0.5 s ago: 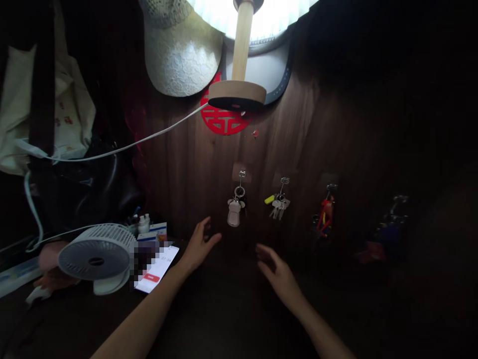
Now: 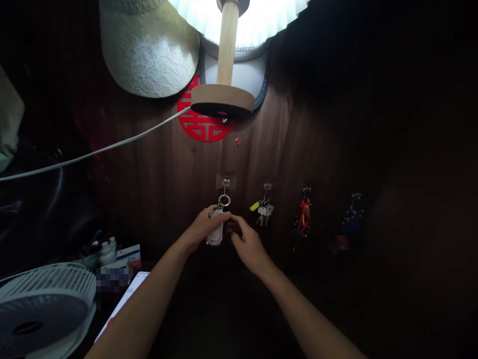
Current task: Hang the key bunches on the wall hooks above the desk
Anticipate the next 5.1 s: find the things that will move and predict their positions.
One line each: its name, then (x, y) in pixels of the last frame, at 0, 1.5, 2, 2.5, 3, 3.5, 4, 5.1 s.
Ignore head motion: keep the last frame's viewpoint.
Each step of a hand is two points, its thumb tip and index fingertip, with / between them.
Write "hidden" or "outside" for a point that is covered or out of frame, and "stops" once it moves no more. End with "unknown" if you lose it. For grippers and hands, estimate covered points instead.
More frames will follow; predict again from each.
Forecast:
key bunch with white oval fob: (217, 227) (203, 208) (175, 324) (172, 322) (169, 320) stops
bunch of silver keys: (265, 211) (265, 211) (265, 211) (277, 211) (284, 213) (289, 196) (231, 339) hidden
key bunch with red and yellow cord: (304, 216) (304, 216) (304, 216) (304, 216) (304, 216) (304, 216) (304, 216) (331, 230)
left hand: (230, 214)/(225, 213) (225, 192)/(226, 199) (210, 314)/(204, 286) (284, 213)/(270, 207) (287, 207)/(286, 209) (285, 198)/(287, 197) (240, 309)/(242, 280) (346, 221)/(349, 229)
right hand: (233, 235)/(224, 217) (248, 196)/(230, 186) (254, 197)/(237, 185) (280, 207)/(274, 197) (289, 204)/(273, 191) (295, 203)/(273, 191) (343, 208)/(325, 196) (337, 207)/(318, 195)

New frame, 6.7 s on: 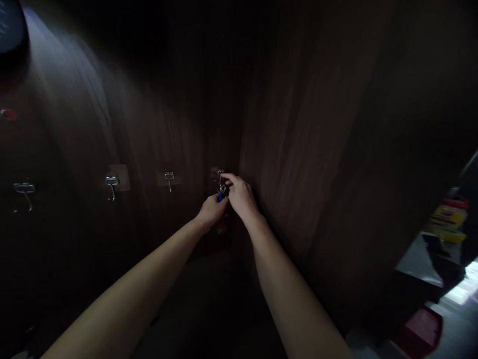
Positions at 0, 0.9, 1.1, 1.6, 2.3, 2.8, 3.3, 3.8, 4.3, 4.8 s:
key bunch with red and yellow cord: hidden (80, 356) (80, 356) outside outside outside outside outside outside outside
key bunch with blue fob and red tag: (222, 202) outside outside stops
left hand: (234, 199)/(230, 202) outside/(136, 346) outside outside outside outside outside outside outside outside
right hand: (235, 188)/(220, 175) (175, 282)/(158, 277) (124, 356)/(116, 332) (65, 346)/(65, 347) (145, 270)/(124, 319) (140, 275)/(123, 326) (82, 341)/(66, 331) (87, 353)/(62, 350) (98, 343)/(86, 341) (123, 323)/(113, 326)

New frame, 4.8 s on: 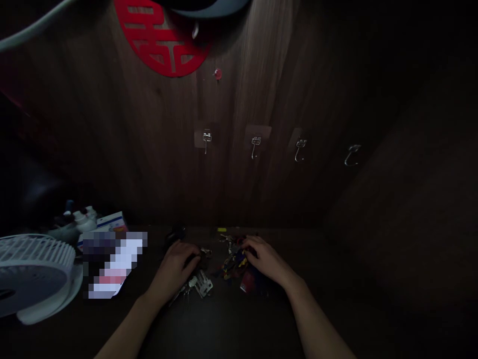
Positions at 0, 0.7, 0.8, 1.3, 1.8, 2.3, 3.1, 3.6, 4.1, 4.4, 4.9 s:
key with yellow tag: (222, 229) (222, 229) (221, 230) (218, 231) (229, 228) (245, 224) (293, 173) stops
key bunch with red and yellow cord: (235, 260) (248, 246) stops
left hand: (198, 257)/(201, 258) (184, 244)/(187, 241) (183, 244)/(187, 242) (187, 246)/(192, 245) (193, 249)/(199, 242) (203, 259)/(210, 253) (206, 261)/(212, 255) (205, 262)/(211, 257) (206, 261)/(212, 257) (195, 251)/(204, 247) (183, 244)/(191, 240)
right hand: (247, 251)/(240, 251) (233, 241)/(225, 237) (225, 239)/(217, 234) (216, 234)/(215, 232) (212, 241)/(215, 242) (249, 212)/(251, 216) (296, 162)/(298, 158) (291, 173)/(296, 171) (279, 195)/(279, 191) (256, 221)/(250, 219) (217, 265)/(206, 251)

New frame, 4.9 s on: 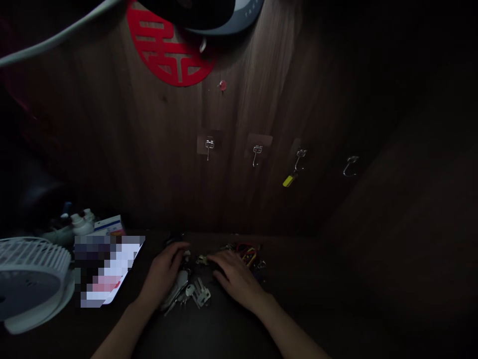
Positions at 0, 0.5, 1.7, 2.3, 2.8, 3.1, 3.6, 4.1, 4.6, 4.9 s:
small brass key on ring: (202, 260) hidden (212, 263) (208, 262) (213, 261) (212, 262) (213, 266) (242, 241) (300, 197) (305, 175)
left hand: (182, 251)/(190, 246) (191, 257)/(198, 254) (203, 259)/(207, 250) (203, 255)/(207, 254) (206, 262)/(212, 259) (206, 260)/(209, 267) (211, 260)/(211, 269) (203, 255)/(204, 259) (209, 261)/(207, 264) (211, 263)/(209, 267)
right hand: (216, 274)/(205, 258) (218, 269)/(210, 260) (219, 258)/(216, 258) (217, 260)/(214, 262) (219, 256)/(218, 262) (218, 255)/(217, 262) (216, 258)/(217, 263) (245, 238)/(246, 245) (304, 193)/(301, 198) (310, 169)/(309, 174)

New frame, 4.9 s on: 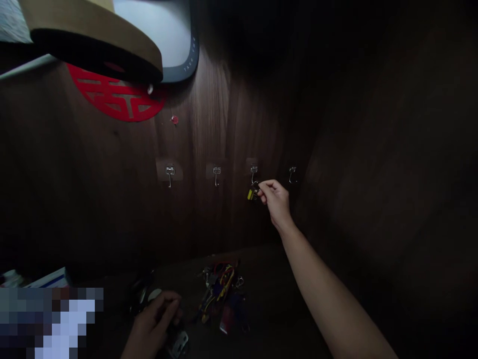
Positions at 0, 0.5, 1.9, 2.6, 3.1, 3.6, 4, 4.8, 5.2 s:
small dark keys on ring: hidden hidden hidden (190, 300) (190, 296) (182, 295) stops
left hand: (182, 298)/(182, 303) (181, 298)/(181, 305) (159, 292)/(163, 292) (184, 310)/(189, 298) (189, 305)/(190, 296) (180, 295)/(180, 286) (183, 298)/(188, 289) (181, 296)/(185, 303) (181, 296)/(181, 304)
right hand: (260, 183)/(261, 188) (256, 197)/(256, 198) (183, 318)/(174, 314) (189, 283)/(192, 291) (190, 282)/(193, 286) (179, 317)/(183, 294) (185, 302)/(188, 295) (192, 286)/(190, 289) (192, 294)/(184, 292)

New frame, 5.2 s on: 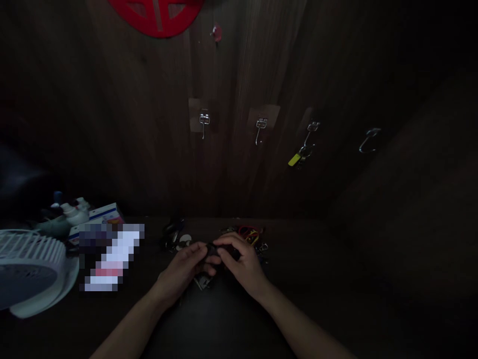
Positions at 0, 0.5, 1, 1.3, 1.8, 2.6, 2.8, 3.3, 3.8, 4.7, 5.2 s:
key bunch with white oval fob: (170, 263) (170, 263) (170, 263) (170, 263) (170, 263) (170, 263) (170, 263) (170, 263) (170, 263) (180, 287) (175, 278)
bunch of silver keys: (203, 280) (203, 280) (203, 280) (203, 280) (203, 280) (203, 280) (203, 280) (203, 280) (198, 282) (225, 263) (229, 267)
small dark keys on ring: (212, 249) (219, 252) (219, 252) (228, 244) (280, 207) (304, 158) stops
left hand: (211, 248)/(210, 255) (217, 259)/(217, 253) (217, 264)/(212, 253) (215, 260)/(213, 249) (206, 246)/(204, 242) (205, 245)/(203, 240) (197, 238)/(195, 233) (183, 234)/(183, 227) (186, 237)/(187, 229) (197, 245)/(200, 244) (216, 233)/(214, 234)
right hand: (221, 249)/(213, 245) (223, 243)/(217, 243) (223, 242)/(218, 242) (231, 235)/(228, 235) (285, 198)/(281, 197) (316, 147)/(309, 144) (317, 158)/(313, 150) (266, 212)/(263, 206) (207, 298)/(200, 284) (224, 265)/(225, 266) (237, 247)/(230, 242)

